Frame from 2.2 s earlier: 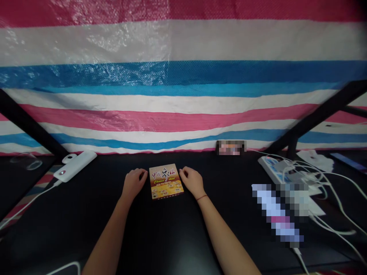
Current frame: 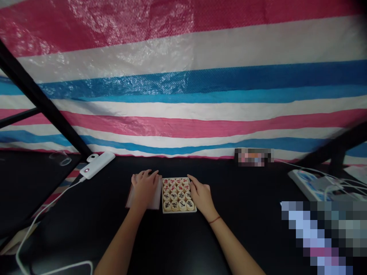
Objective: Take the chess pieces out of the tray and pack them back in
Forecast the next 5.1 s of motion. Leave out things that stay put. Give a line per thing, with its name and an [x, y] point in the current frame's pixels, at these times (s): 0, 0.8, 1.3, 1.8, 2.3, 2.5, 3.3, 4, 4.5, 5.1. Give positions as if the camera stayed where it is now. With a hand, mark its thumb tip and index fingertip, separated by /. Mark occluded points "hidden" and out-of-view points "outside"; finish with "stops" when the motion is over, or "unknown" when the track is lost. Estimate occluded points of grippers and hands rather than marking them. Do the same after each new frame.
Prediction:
round wooden chess piece: hidden hidden hidden [180, 189] [207, 185] [211, 187] stops
round wooden chess piece: hidden hidden hidden hidden hidden hidden hidden [182, 190] [217, 181] [211, 184]
left hand: [156, 177]/[158, 172] [167, 182]/[167, 181] [166, 183]/[166, 183] [182, 193]/[180, 194] [163, 182]/[166, 182] [166, 183]/[168, 182] [166, 182]/[167, 183] [174, 183]/[176, 182] [168, 182]/[170, 179] [167, 182]/[169, 179]
right hand: [192, 183]/[187, 175] [190, 182]/[186, 178] [190, 183]/[186, 178] [180, 195]/[175, 188] [202, 183]/[201, 181] [195, 185]/[191, 183] [193, 188]/[186, 183] [184, 194]/[181, 183] [216, 182]/[216, 175] [211, 189]/[209, 184]

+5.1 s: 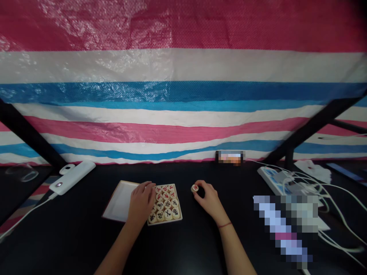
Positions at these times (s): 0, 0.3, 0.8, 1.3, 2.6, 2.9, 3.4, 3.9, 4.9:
round wooden chess piece: [195, 187] [193, 187] [191, 188] [187, 188] stops
stacked pair of wooden chess pieces: hidden hidden hidden hidden hidden hidden [169, 195] [200, 187] [194, 188]
left hand: [153, 189]/[155, 186] [154, 190]/[156, 187] [153, 190]/[155, 187] [153, 191]/[155, 190] [158, 190]/[155, 194] [157, 191]/[157, 192] [170, 199]/[171, 193] [174, 212]/[175, 196] [176, 222]/[176, 198]
right hand: [196, 192]/[194, 187] [193, 190]/[192, 185] [192, 189]/[192, 180] [177, 193]/[174, 199] [174, 192]/[172, 193] [175, 192]/[172, 193] [171, 203]/[167, 192] [198, 188]/[198, 187] [194, 192]/[193, 184]

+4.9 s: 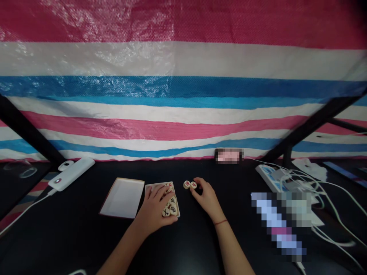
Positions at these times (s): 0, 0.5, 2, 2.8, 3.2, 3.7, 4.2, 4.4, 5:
stacked pair of wooden chess pieces: hidden hidden [170, 191] [201, 186] [199, 185] [197, 184] stops
left hand: [175, 217]/[175, 194] [174, 218]/[175, 194] [172, 193]/[172, 186] [164, 189]/[165, 184] [164, 189]/[166, 185] [164, 189]/[166, 186] [163, 185]/[163, 188] [165, 183]/[163, 189] [174, 187]/[175, 182]
right hand: [193, 188]/[193, 181] [191, 189]/[191, 178] [172, 197]/[169, 186] [200, 187]/[199, 183] [196, 186]/[198, 179] [197, 187]/[198, 185] [187, 187]/[185, 183] [175, 190]/[172, 184] [175, 193]/[173, 183]

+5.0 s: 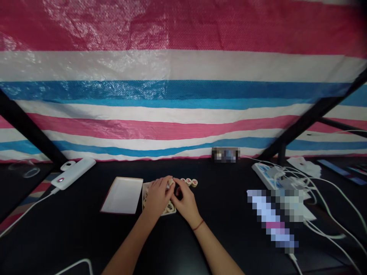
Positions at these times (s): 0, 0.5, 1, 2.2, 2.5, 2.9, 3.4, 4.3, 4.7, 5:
round wooden chess piece: [171, 183] [207, 180] [200, 181] [201, 185] hidden hidden hidden hidden hidden hidden
round wooden chess piece: hidden hidden [171, 190] [202, 182] stops
left hand: [172, 184]/[173, 180] [160, 180]/[164, 175] [174, 193]/[173, 188] [171, 189]/[175, 187] [169, 189]/[174, 186] [168, 187]/[172, 185] [168, 187]/[172, 186] [168, 188]/[172, 186] [169, 189]/[173, 187] [162, 184]/[165, 179]
right hand: [173, 189]/[172, 180] [204, 179]/[206, 176] [198, 183]/[197, 180] [198, 182]/[196, 175] [198, 186]/[198, 176] [199, 185]/[199, 176] [197, 185]/[194, 175] [201, 185]/[198, 177] [190, 188]/[185, 178] [190, 185]/[186, 178]

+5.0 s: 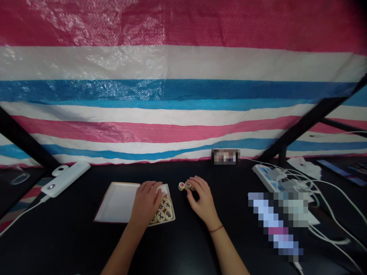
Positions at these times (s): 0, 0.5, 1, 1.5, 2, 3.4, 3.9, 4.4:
round wooden chess piece: hidden hidden hidden hidden hidden [164, 192] [172, 201] [188, 193]
left hand: [159, 190]/[162, 184] [146, 185]/[148, 186] [147, 189]/[150, 189] [144, 196]/[149, 197] [145, 199]/[147, 200] [165, 195]/[164, 185] [173, 205]/[175, 196] [166, 199]/[169, 190]
right hand: [189, 191]/[185, 182] [172, 200]/[165, 197] [173, 198]/[167, 197] [173, 197]/[167, 197] [174, 197]/[168, 196] [187, 195]/[186, 194] [181, 201]/[180, 193] [187, 196]/[187, 188]

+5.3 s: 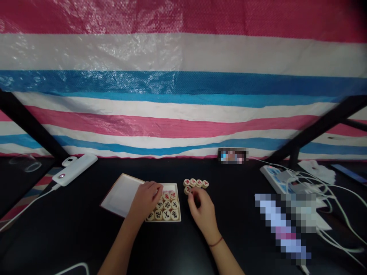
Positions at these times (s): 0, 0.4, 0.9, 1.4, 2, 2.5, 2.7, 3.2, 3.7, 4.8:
round wooden chess piece: hidden hidden hidden [178, 200] [195, 191] [194, 191] [194, 191] hidden hidden hidden
round wooden chess piece: hidden hidden hidden hidden [162, 186] [181, 198] [200, 188] [194, 189] stops
left hand: [161, 188]/[164, 190] [159, 192]/[161, 196] [159, 193]/[160, 194] [177, 197]/[179, 198] [165, 188]/[166, 178] [176, 203]/[185, 190] [172, 195]/[177, 185] [168, 192]/[172, 189] [167, 192]/[171, 188] [165, 192]/[169, 189]
right hand: [190, 194]/[188, 192] [166, 230]/[173, 191] [167, 225]/[172, 192] [178, 205]/[177, 195] [196, 194]/[195, 191] [181, 200]/[181, 194] [199, 190]/[200, 183] [196, 194]/[194, 190] [190, 192]/[192, 182] [196, 195]/[194, 190]

